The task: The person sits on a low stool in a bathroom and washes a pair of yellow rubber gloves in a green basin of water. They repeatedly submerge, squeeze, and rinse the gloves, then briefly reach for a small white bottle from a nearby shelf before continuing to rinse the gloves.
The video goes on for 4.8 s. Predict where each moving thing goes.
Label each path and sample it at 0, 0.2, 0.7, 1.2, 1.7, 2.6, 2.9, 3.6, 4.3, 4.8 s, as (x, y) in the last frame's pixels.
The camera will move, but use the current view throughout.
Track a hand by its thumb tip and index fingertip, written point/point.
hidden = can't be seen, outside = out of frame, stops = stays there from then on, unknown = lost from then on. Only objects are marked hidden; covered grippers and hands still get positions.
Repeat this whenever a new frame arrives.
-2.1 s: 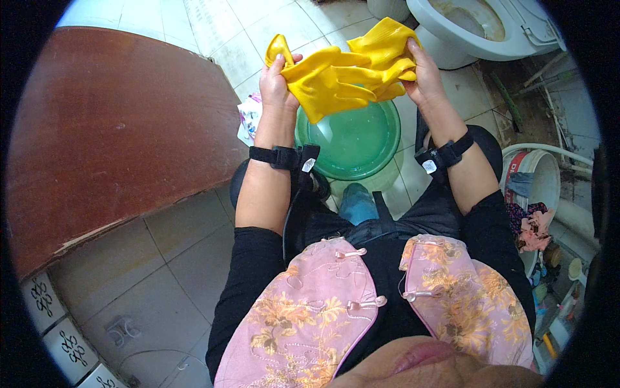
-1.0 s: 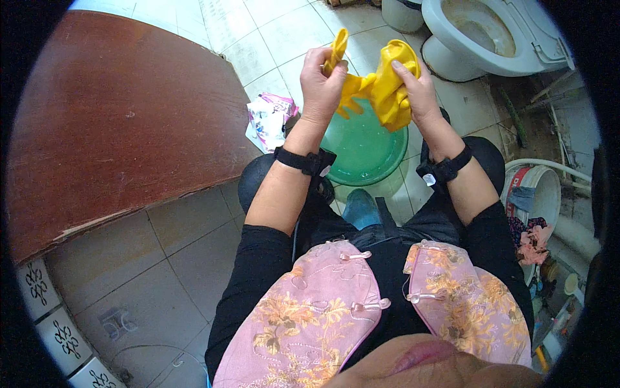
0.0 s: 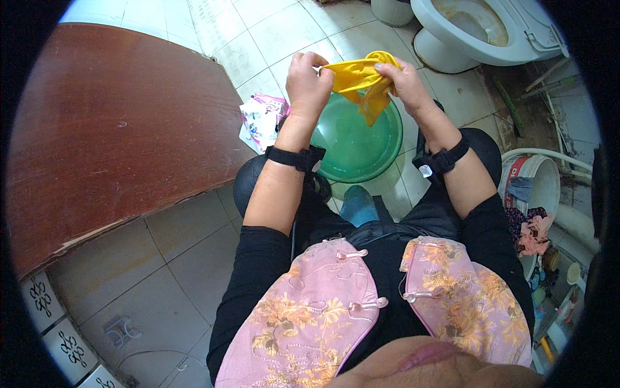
pair of yellow rubber gloves: (364, 81) (363, 80) (353, 84) (363, 76) (362, 90) (359, 87) (355, 90) (362, 106) (363, 115) (361, 117)
left hand: (324, 69)/(324, 65) (334, 68)/(337, 65) (337, 55)/(344, 70) (350, 59)/(354, 73) (345, 57)/(351, 73) (340, 53)/(353, 70) (347, 69)/(350, 61) (350, 61)/(356, 76) (357, 67)/(358, 80) (359, 65)/(358, 79)
right hand: (377, 65)/(370, 65) (377, 64)/(371, 65) (352, 75)/(349, 82) (361, 65)/(355, 76) (364, 64)/(355, 71) (378, 56)/(365, 59) (367, 66)/(360, 63) (357, 64)/(354, 71) (362, 65)/(355, 72) (363, 66)/(357, 73)

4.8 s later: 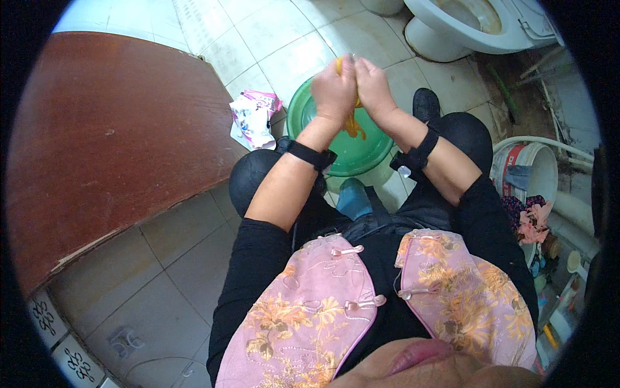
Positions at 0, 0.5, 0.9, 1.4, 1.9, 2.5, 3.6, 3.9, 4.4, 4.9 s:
pair of yellow rubber gloves: (354, 111) (351, 101) (360, 99) (356, 95) (357, 96) (348, 101) (356, 100) (353, 99) (348, 71) (339, 88)
left hand: (349, 57)/(348, 72) (346, 55)/(346, 69) (358, 63)/(354, 74) (352, 59)/(347, 72) (355, 60)/(347, 74) (342, 55)/(340, 67) (350, 62)/(348, 73) (350, 61)/(347, 73) (341, 65)/(341, 59) (333, 67)/(324, 58)
right hand: (354, 58)/(347, 65) (352, 62)/(343, 69) (359, 58)/(348, 69) (358, 61)/(346, 72) (357, 64)/(348, 74) (350, 69)/(338, 80) (354, 66)/(342, 75) (354, 66)/(342, 71) (369, 43)/(361, 48) (349, 76)/(345, 65)

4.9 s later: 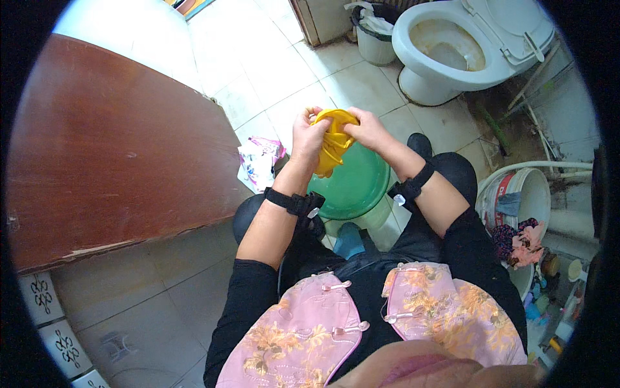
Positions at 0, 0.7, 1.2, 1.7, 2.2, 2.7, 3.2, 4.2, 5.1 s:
pair of yellow rubber gloves: (334, 138) (334, 136) (350, 141) (343, 138) (341, 141) (347, 136) (342, 134) (347, 140) (351, 141)
left hand: (329, 119)/(321, 111) (327, 126)/(325, 118) (346, 124)/(342, 118) (335, 140)/(330, 136) (330, 131)/(325, 122) (335, 138)/(329, 128) (333, 125)/(333, 118) (338, 108)/(341, 117) (351, 110)/(341, 121)
right hand: (343, 127)/(340, 116) (341, 115)/(335, 110) (349, 124)/(347, 117) (346, 129)/(340, 123) (340, 136)/(341, 121) (350, 128)/(348, 117) (341, 131)/(340, 116) (344, 107)/(337, 116) (341, 124)/(343, 107)

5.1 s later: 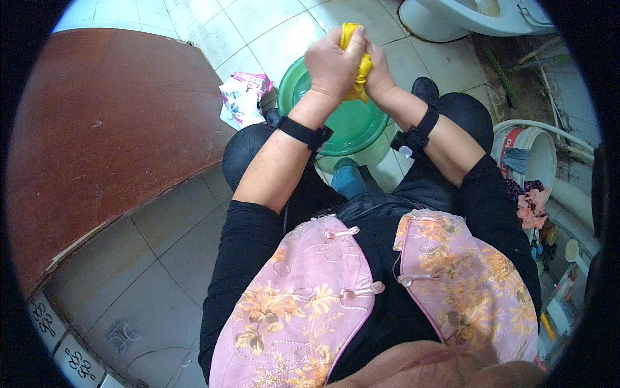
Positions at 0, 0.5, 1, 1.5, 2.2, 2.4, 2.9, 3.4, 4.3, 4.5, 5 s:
pair of yellow rubber gloves: (359, 66) (362, 60) (332, 46) (338, 31) (358, 35) (359, 38) (360, 34) (356, 36) (341, 38) (341, 46) (346, 37)
left hand: (360, 31)/(347, 43) (363, 33)/(352, 44) (311, 13)/(315, 25) (333, 21)/(313, 16) (359, 34)/(344, 31) (361, 32)/(345, 29) (360, 35)/(346, 33) (353, 34)/(340, 29) (330, 26)/(331, 16) (330, 28)/(330, 19) (320, 20)/(313, 8)
right hand: (346, 46)/(348, 28) (357, 27)/(351, 35) (335, 33)/(333, 30) (357, 23)/(347, 27) (364, 23)/(353, 37) (350, 39)/(346, 48) (365, 26)/(353, 39) (362, 23)/(356, 32) (369, 22)/(364, 6) (366, 27)/(359, 8) (378, 21)/(373, 14)

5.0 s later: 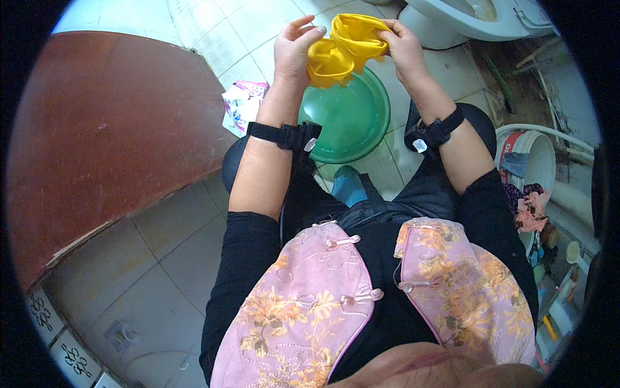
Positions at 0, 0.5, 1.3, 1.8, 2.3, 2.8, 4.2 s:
pair of yellow rubber gloves: (346, 48) (334, 76) (336, 76) (316, 63) (335, 58) (332, 64) (326, 44)
left hand: (320, 32)/(314, 20) (320, 38)/(316, 25) (332, 39)/(334, 52) (293, 31)/(303, 34) (328, 61)/(327, 46) (321, 53)/(325, 47) (317, 42)/(331, 36)
right hand: (376, 33)/(372, 25) (334, 59)/(330, 54) (339, 38)/(336, 50) (320, 63)/(323, 55) (341, 49)/(338, 48) (335, 71)/(339, 64) (354, 51)/(371, 27)

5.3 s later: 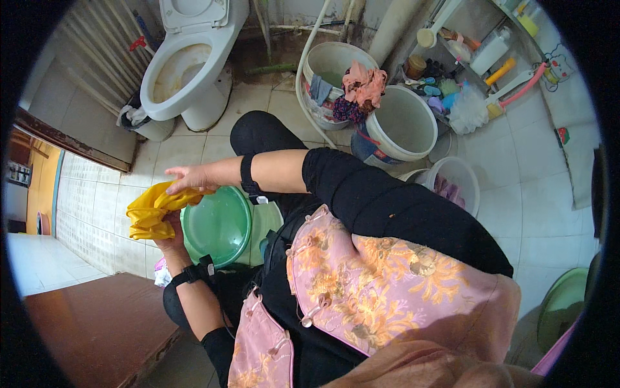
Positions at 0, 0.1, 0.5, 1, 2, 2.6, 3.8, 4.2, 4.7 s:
pair of yellow rubber gloves: (157, 209) (157, 210) (156, 179) (153, 215) (171, 211) (177, 210) (171, 203) (144, 181) (148, 194)
small white soap bottle: (458, 51) (458, 51) (458, 51) (458, 51) (458, 51) (463, 54) (268, 37) (138, 178) (136, 188)
left hand: (147, 218)/(153, 197) (147, 218)/(153, 198) (163, 205)/(170, 196) (151, 215)/(160, 195) (149, 206)/(157, 199) (156, 206)/(159, 200) (142, 199)/(164, 180) (130, 185)/(132, 173) (131, 197)/(135, 179)
right hand: (167, 194)/(167, 179) (169, 199)/(169, 191) (166, 161)/(164, 153) (173, 221)/(165, 216) (384, 14)/(392, 8) (458, 55)/(473, 51) (296, 14)/(266, 19) (133, 173)/(128, 171) (135, 198)/(129, 192)

